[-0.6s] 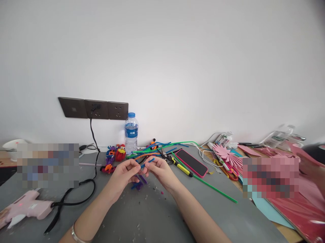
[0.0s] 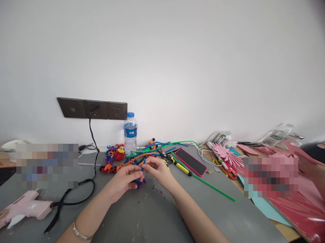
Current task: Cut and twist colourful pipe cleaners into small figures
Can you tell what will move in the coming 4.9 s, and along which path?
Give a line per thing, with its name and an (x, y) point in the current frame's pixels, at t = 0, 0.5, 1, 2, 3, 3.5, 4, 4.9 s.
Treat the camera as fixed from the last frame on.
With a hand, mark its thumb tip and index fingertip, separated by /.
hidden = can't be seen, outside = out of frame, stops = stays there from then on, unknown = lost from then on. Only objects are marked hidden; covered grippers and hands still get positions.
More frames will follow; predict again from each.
short twisted blue pipe cleaner: (143, 169) (143, 171) (138, 171) (138, 169) (140, 170) (140, 171) (138, 163) (140, 164)
left hand: (145, 172)/(144, 173) (145, 171)/(143, 176) (141, 165)/(134, 173) (138, 161)/(134, 165) (138, 168)/(139, 172) (138, 166)/(138, 174) (136, 161)/(136, 162) (139, 165)/(138, 165)
right hand: (142, 165)/(144, 168) (142, 169)/(144, 170) (147, 166)/(145, 169) (140, 175)/(139, 175) (143, 168)/(145, 168) (144, 168)/(144, 173) (140, 169)/(139, 168) (141, 167)/(139, 164)

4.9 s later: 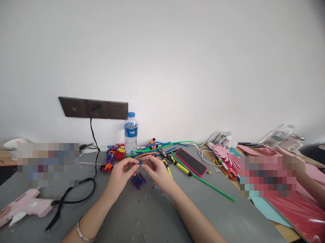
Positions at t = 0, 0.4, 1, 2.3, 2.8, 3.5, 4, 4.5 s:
short twisted blue pipe cleaner: (140, 163) (140, 166) (140, 165) (139, 169) (141, 168) (141, 166) (140, 164) (134, 160)
left hand: (139, 165)/(138, 165) (140, 167)/(139, 167) (139, 167)/(137, 171) (139, 169)/(138, 174) (141, 169)/(141, 169) (138, 167)/(140, 170) (139, 163)/(138, 164) (136, 159)/(136, 157)
right hand: (141, 166)/(140, 163) (142, 164)/(143, 166) (144, 165)/(143, 166) (143, 166)/(143, 171) (143, 167)/(144, 171) (144, 164)/(143, 167) (143, 163)/(142, 164) (139, 179)/(136, 177)

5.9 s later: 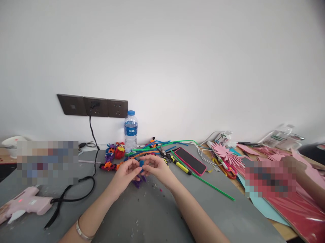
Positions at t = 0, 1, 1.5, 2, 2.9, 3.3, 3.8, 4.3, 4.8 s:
short twisted blue pipe cleaner: (141, 164) (150, 183) stops
short twisted blue pipe cleaner: (143, 163) (149, 168) stops
long blue pipe cleaner: (157, 145) (157, 145) (157, 145) (157, 145) (155, 144) (158, 140) (176, 137) (177, 144) (150, 168)
left hand: (144, 167)/(142, 168) (142, 171)/(145, 165) (136, 166)/(137, 160) (133, 167)/(138, 162) (132, 163)/(135, 152) (134, 165)/(137, 153) (133, 165)/(135, 153) (128, 160)/(130, 151) (135, 164)/(134, 149)
right hand: (141, 166)/(140, 162) (150, 160)/(146, 154) (149, 161)/(146, 157) (147, 163)/(145, 158) (151, 158)/(149, 149) (158, 152)/(156, 139) (188, 144)/(194, 136) (177, 141)/(179, 140) (151, 166)/(151, 171)

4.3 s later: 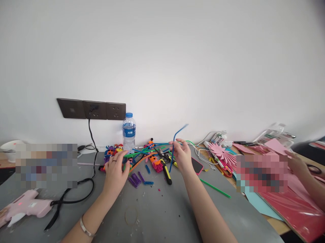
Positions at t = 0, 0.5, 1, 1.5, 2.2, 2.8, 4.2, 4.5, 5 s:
long blue pipe cleaner: (174, 144) (148, 167) (157, 151) (145, 158) (146, 162) (147, 172) (138, 160) (136, 159) (139, 160)
yellow and black wire cutters: (168, 164) (168, 164) (168, 164) (168, 164) (168, 164) (168, 164) hidden (171, 153) (164, 173)
left hand: (127, 161)/(128, 153) (134, 164)/(132, 150) (140, 167)/(144, 171) (151, 176)/(150, 184) (151, 175)/(151, 181) (150, 183)/(148, 191) (143, 167)/(142, 171) (141, 166)/(141, 170) (142, 168)/(141, 175)
right hand: (174, 142)/(176, 141) (149, 166)/(149, 171) (160, 151)/(160, 158) (148, 155)/(149, 158) (151, 153)/(151, 156) (148, 170)/(142, 169) unknown

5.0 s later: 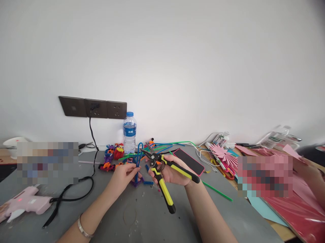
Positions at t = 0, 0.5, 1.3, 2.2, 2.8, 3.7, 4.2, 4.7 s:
short twisted blue pipe cleaner: (148, 183) (148, 183) (148, 183) (148, 183) (148, 183) (148, 183) (148, 184) (139, 163)
long blue pipe cleaner: (139, 159) (142, 161) (143, 160) (151, 158) (146, 163) (160, 155) (162, 155) (159, 156)
cut half of blue pipe cleaner: hidden hidden hidden (149, 161) (144, 164) (142, 162) hidden hidden
yellow and black wire cutters: (164, 172) (162, 169) (156, 171) (167, 169) (173, 169) stops
left hand: (141, 168)/(140, 175) (142, 171)/(141, 179) (140, 170)/(141, 176) (137, 165)/(138, 167) (137, 168)/(141, 169) (137, 170)/(141, 172) (142, 180)/(144, 183) (138, 164)/(138, 166)
right hand: (162, 151)/(149, 164) (161, 157)/(153, 163) (146, 163)/(148, 159) (167, 156)/(170, 151) (141, 167)/(137, 167) (158, 147)/(159, 155) (153, 151)/(151, 152) (147, 157)/(149, 157)

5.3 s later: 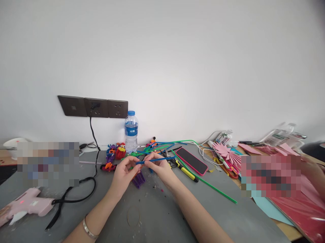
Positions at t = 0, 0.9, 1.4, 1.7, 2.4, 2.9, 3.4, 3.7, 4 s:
short twisted blue pipe cleaner: (140, 163) (139, 162) (139, 162) (140, 164) (145, 173) (146, 177) (146, 177) hidden hidden
left hand: (140, 164)/(138, 164) (139, 161)/(137, 161) (137, 160)/(134, 159) (140, 162)/(137, 161) (146, 168)/(142, 162) (143, 164)/(141, 167) (148, 168)/(143, 173) (154, 178)/(149, 184) (152, 175)/(148, 179)
right hand: (145, 162)/(148, 163) (142, 165)/(145, 165) (144, 165)/(143, 165) (144, 165)/(144, 167) (151, 156)/(152, 157) (144, 165)/(147, 166) (151, 161)/(151, 161) (151, 168)/(149, 168) (150, 164)/(151, 163)

